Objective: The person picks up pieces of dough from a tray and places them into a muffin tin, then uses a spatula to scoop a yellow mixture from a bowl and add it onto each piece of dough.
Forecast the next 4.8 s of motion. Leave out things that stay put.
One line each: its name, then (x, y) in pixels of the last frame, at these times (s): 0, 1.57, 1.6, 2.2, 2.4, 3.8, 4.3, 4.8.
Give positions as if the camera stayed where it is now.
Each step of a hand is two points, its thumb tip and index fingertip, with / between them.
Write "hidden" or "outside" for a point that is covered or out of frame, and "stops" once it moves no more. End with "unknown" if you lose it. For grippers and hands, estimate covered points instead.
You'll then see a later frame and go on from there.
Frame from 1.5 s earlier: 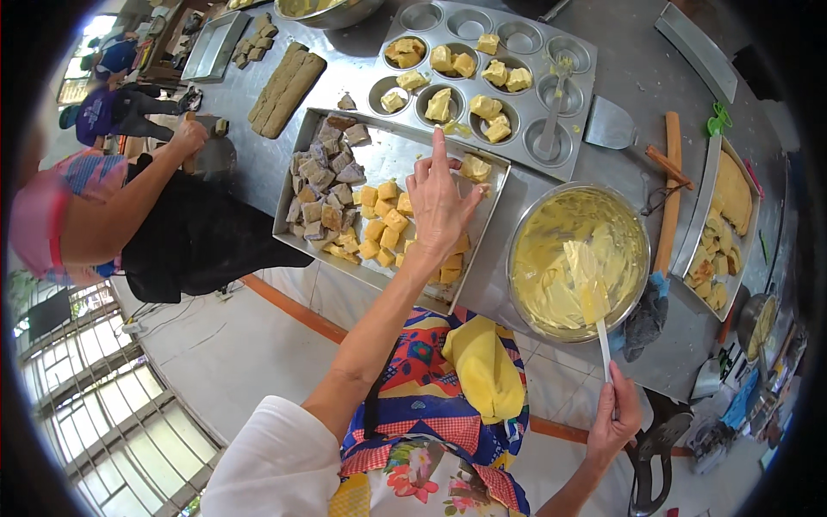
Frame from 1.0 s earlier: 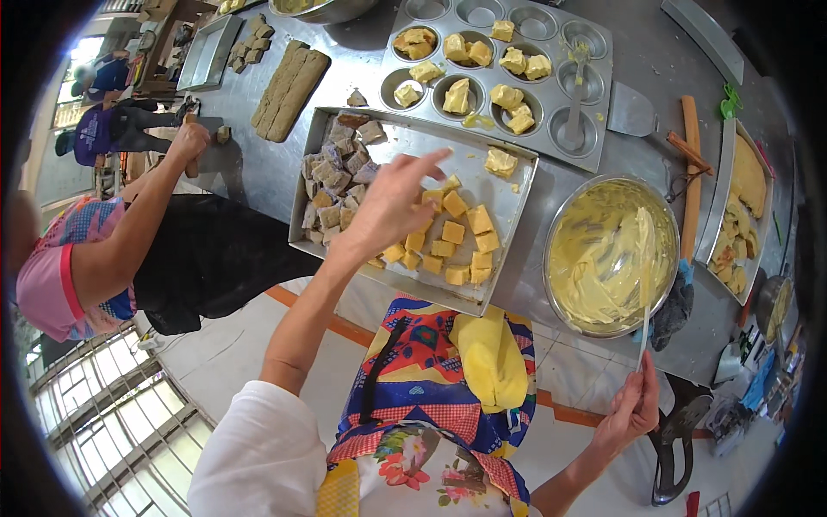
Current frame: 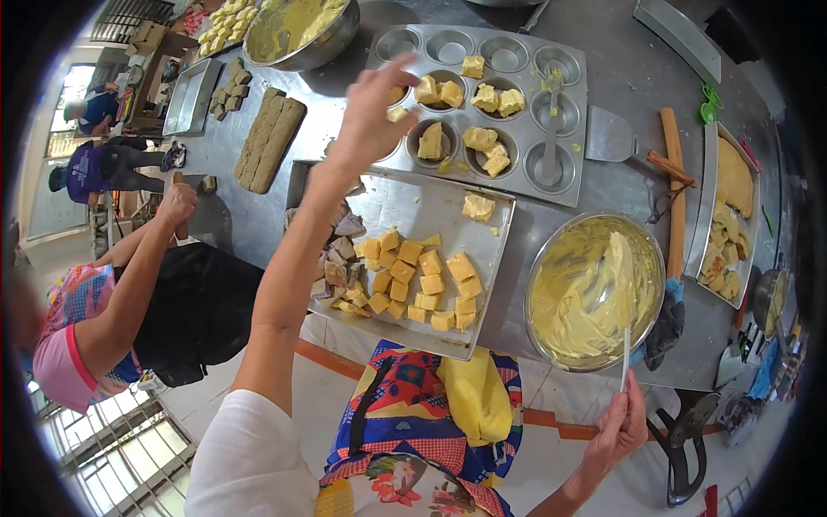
white-handled rubber spatula: (627, 308) (601, 260) (599, 262) (592, 277) (648, 284) (630, 289) (631, 287) (630, 282)
yellow dough cube: hidden hidden hidden (541, 211) (473, 178) (455, 206) stops
left hand: (417, 114)/(419, 59) (504, 172)/(525, 75) (507, 181)/(528, 81) (524, 222)/(566, 126) (456, 203)/(467, 107) (425, 221)/(424, 185) (417, 103)/(416, 56) (422, 101)/(405, 52)
right hand: (622, 394)/(630, 372) (609, 362)/(621, 337) (607, 361)/(618, 337) (601, 373)/(614, 349) (631, 381)/(645, 357) (622, 383)/(635, 361) stops

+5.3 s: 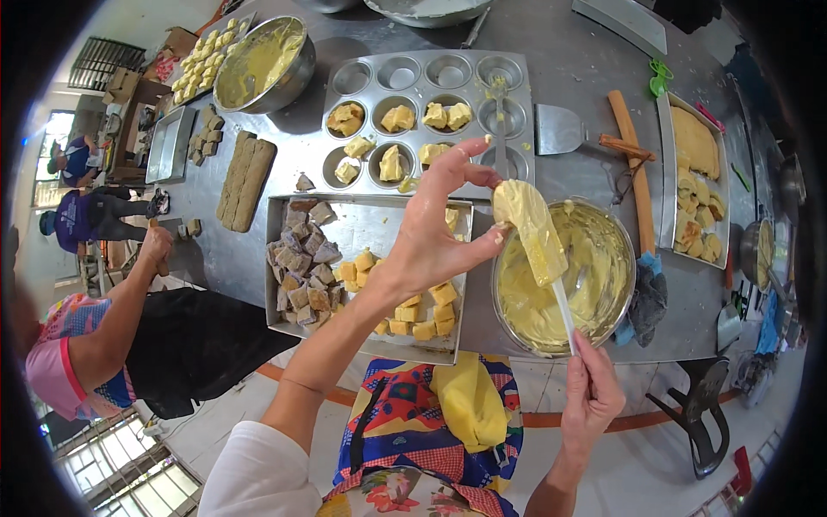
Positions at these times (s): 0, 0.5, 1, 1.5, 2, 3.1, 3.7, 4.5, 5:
white-handled rubber spatula: (549, 268) (559, 267) (534, 263) (573, 268) (550, 273) (564, 296) (605, 295) (575, 297) (549, 298)
yellow dough cube: (501, 207) (502, 208) (486, 171) (476, 184) (477, 203) (514, 233) (516, 244) stops
left hand: (496, 231)/(477, 141) (486, 230)/(488, 132) (478, 190)/(447, 133) (465, 196)/(442, 143) (468, 210)/(456, 157) (499, 256)/(508, 173) (489, 261)/(522, 180) (488, 259)/(515, 185) (480, 255)/(497, 183)
right hand: (573, 359)/(579, 334) (580, 358)/(588, 333) (569, 351)/(574, 325) (589, 359)/(598, 334) (575, 358)/(582, 334) (591, 369)/(579, 355) (616, 377)/(612, 357) (594, 373)/(600, 350) (575, 374)/(575, 352)

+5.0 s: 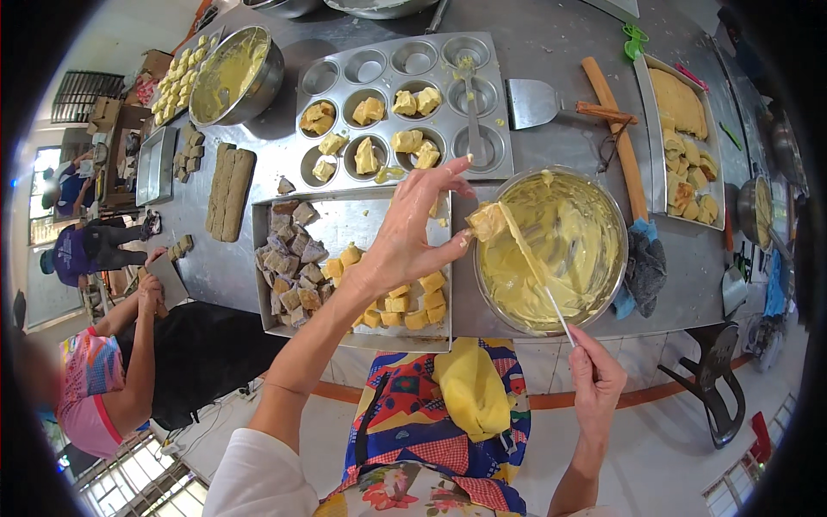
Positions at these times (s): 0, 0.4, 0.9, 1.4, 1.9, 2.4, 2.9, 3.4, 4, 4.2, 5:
white-handled rubber spatula: (539, 274) (531, 275) (525, 280) (569, 260) (555, 254) (556, 240) (624, 240) (634, 261) (629, 232) (623, 231) (603, 255)
yellow dough cube: (486, 221) (480, 225) (456, 225) (369, 215) (370, 216) stops
left hand: (459, 237)/(466, 160) (461, 252)/(456, 176) (446, 244)/(423, 164) (360, 232)/(347, 179) (376, 233)/(367, 201) (385, 224)/(383, 190) (330, 192)/(308, 160) (368, 126)/(359, 89) (364, 117)/(358, 82) (362, 116)/(356, 81) (342, 106)/(337, 69)
right hand: (575, 351)/(572, 328) (568, 353)/(564, 332) (574, 356)/(571, 334) (604, 341)/(603, 320) (598, 334)/(594, 315) (611, 343)/(608, 314) (648, 346)/(639, 323) (647, 357)/(642, 335) (650, 332)/(638, 309) (650, 331)/(636, 305) (628, 338)/(622, 315)

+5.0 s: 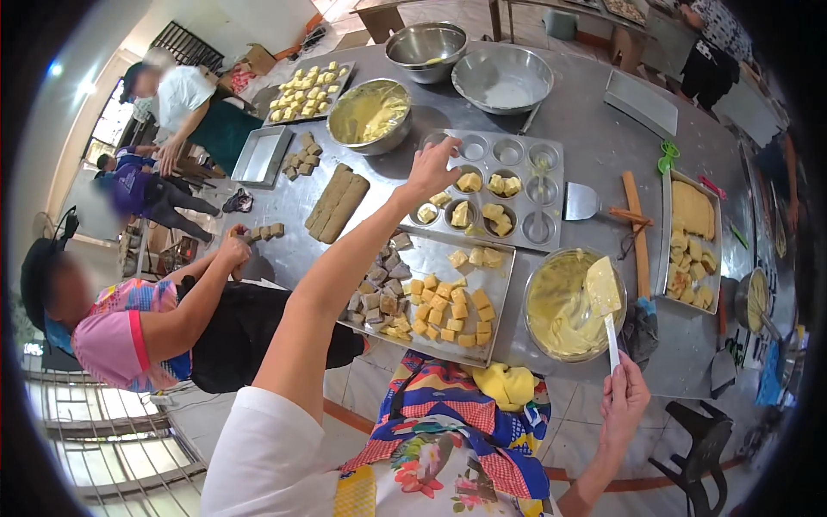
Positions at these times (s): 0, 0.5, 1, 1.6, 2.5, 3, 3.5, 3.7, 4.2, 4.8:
white-handled rubber spatula: (606, 308) (593, 339) (588, 339) (585, 326) (580, 274) (560, 278) (572, 287) (558, 297) (542, 293) (584, 278)
yellow dough cube: (512, 186) (512, 186) (511, 185) (509, 186) (525, 201) (527, 224) (529, 232) (519, 224) (510, 232) (528, 223)
left hand: (454, 172)/(457, 144) (485, 189)/(494, 161) (504, 197)/(511, 169) (503, 198)/(508, 171) (515, 201)/(515, 194) (520, 232)/(527, 206) (515, 236)/(538, 210) (507, 229)/(528, 204) (500, 234)/(534, 206) (515, 227)/(522, 199)
right hand: (617, 366)/(615, 353) (602, 390)/(598, 380) (596, 393)/(595, 382) (596, 381)/(592, 369) (584, 349)/(592, 326) (571, 357)/(578, 331) (588, 368)/(594, 344) (583, 373)/(586, 350) (583, 361)/(570, 344) (599, 365)/(608, 342)

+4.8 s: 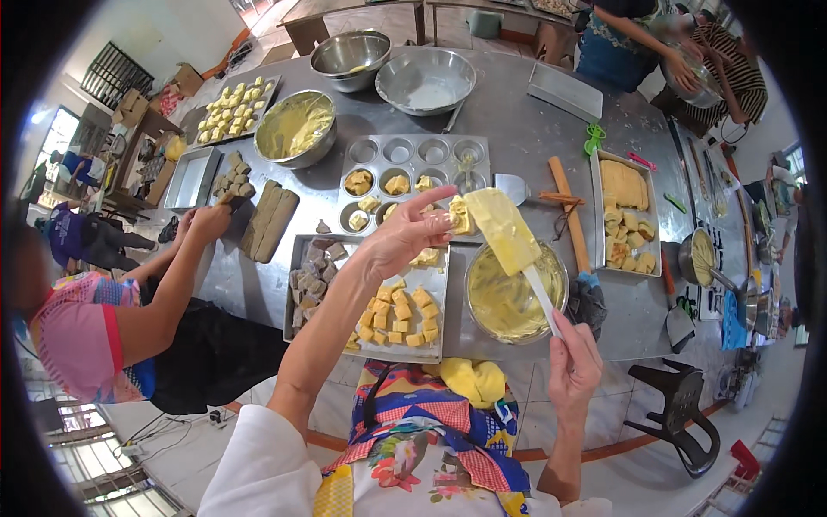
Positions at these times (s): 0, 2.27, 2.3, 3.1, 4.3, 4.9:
white-handled rubber spatula: (523, 258) (499, 286) (498, 286) (494, 289) (498, 295) (502, 297)
yellow dough cube: (461, 215) (359, 255) (358, 255) (375, 253) stops
left hand: (449, 220)/(453, 193) (357, 263)/(344, 226) (357, 265)/(345, 228) (374, 256)/(346, 232) (373, 277)/(357, 238) (422, 328)/(401, 279)
right hand: (554, 337)/(558, 313) (537, 340)/(534, 319) (535, 342)/(533, 320) (532, 345)/(530, 323) (531, 351)/(530, 331) (533, 353)/(533, 333)

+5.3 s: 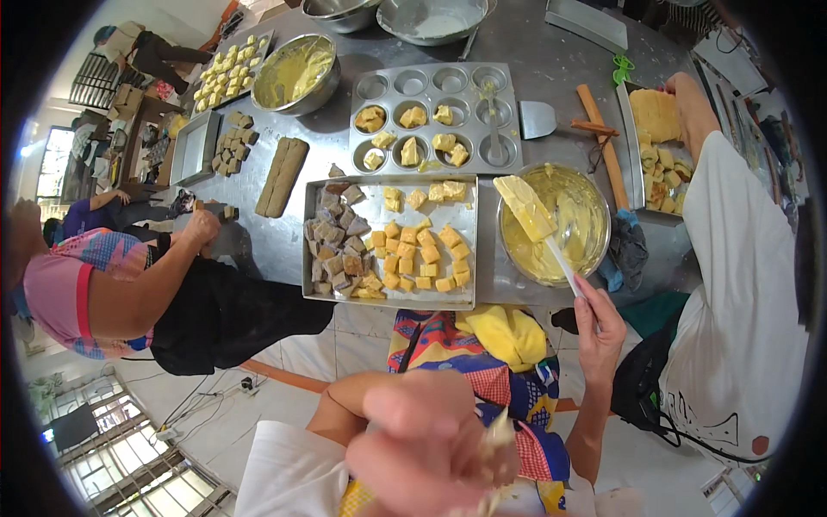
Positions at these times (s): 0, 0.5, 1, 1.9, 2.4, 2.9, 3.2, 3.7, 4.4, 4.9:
white-handled rubber spatula: (545, 233) (553, 232) (547, 227) (570, 219) (578, 221) (554, 237) (565, 240) (559, 238) (558, 228) (567, 232)
left hand: (435, 454)/(301, 490) (443, 265)/(391, 199) (426, 250)/(392, 199) (352, 279)/(328, 265) (370, 274)/(344, 263) (376, 236)/(350, 214) (415, 228)/(386, 214) (428, 216)/(390, 202) (391, 225)/(379, 180) (385, 220)/(370, 179)
right hand: (579, 300)/(579, 278) (581, 297)/(584, 275) (577, 291)/(579, 267) (595, 280)/(594, 263) (608, 278)/(604, 263) (581, 269)/(579, 261) (591, 278)/(589, 266) (586, 279)/(584, 269) (589, 272)/(585, 263) (590, 268)/(589, 259)

